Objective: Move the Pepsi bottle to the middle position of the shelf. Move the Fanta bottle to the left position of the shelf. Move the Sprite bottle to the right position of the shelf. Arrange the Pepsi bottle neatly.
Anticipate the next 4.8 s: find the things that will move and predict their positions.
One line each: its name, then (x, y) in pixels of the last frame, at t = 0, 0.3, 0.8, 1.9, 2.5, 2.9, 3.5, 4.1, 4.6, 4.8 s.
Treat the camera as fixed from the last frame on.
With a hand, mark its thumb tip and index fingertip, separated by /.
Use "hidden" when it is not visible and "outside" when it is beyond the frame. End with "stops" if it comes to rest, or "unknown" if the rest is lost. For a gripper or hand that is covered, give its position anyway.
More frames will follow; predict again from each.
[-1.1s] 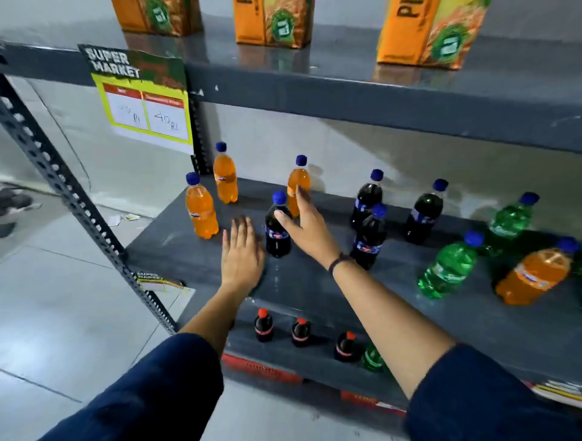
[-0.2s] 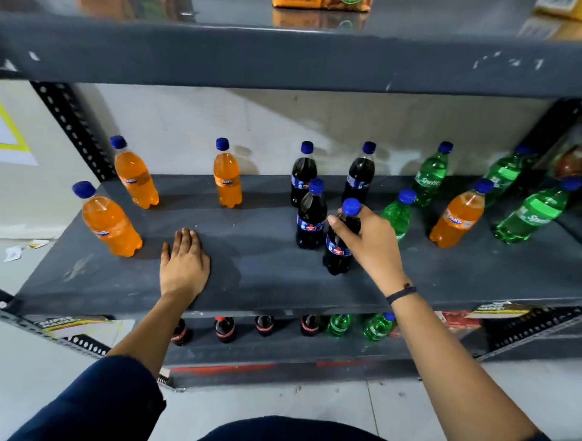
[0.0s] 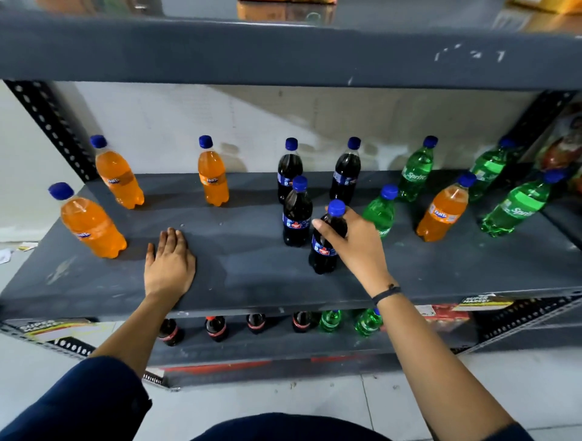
Pepsi bottle with blue cap: (326, 241) (326, 241) (326, 241) (326, 241) (326, 241) (326, 241) (326, 241) (326, 241) (350, 221) (361, 211)
orange Fanta bottle: (445, 210) (445, 210) (453, 219) (211, 214) (207, 220) stops
green Sprite bottle: (379, 215) (379, 215) (379, 215) (379, 215) (379, 215) (377, 221) (453, 218) stops
left hand: (185, 251)/(175, 232) (185, 251)/(175, 232) (186, 252)/(176, 233) (185, 250)/(175, 230) (273, 255)/(263, 233) (271, 255)/(260, 235) (269, 253)/(261, 233) (273, 254)/(264, 232) stops
right hand: (311, 222)/(327, 217) (435, 182)/(472, 166) (440, 204)/(457, 208) (182, 218)/(206, 192) (381, 243)/(404, 225) (358, 237)/(375, 219) (431, 228)/(447, 213) (326, 282)/(346, 237) (331, 238)/(349, 223) (341, 231)/(356, 214)

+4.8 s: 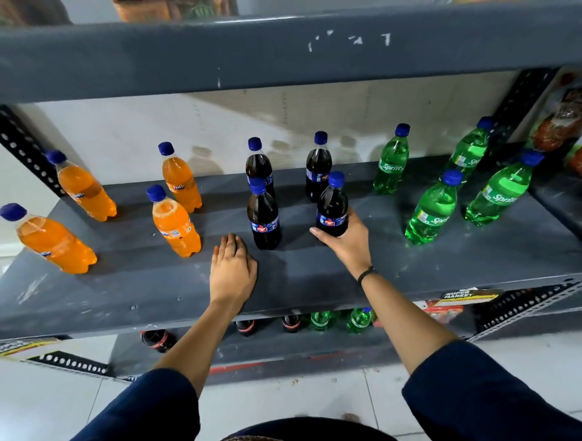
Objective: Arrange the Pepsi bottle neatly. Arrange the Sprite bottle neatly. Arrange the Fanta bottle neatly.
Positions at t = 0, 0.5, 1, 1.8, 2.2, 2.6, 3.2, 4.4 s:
green Sprite bottle: (432, 210) (432, 210) (432, 210) (432, 210) (431, 213) (424, 204) (422, 206) (370, 228)
left hand: (248, 255)/(235, 236) (281, 246)/(246, 229) (277, 244)/(249, 237) (427, 263)/(392, 240) (434, 237)/(406, 226) (428, 228)/(402, 219) (422, 233)/(399, 220) (98, 268)/(53, 271)
right hand: (312, 231)/(329, 212) (313, 239)/(340, 222) (317, 238)/(336, 218) (473, 242)/(516, 234) (473, 226)/(501, 202) (470, 220)/(490, 207) (475, 223)/(491, 209) (155, 254)/(190, 230)

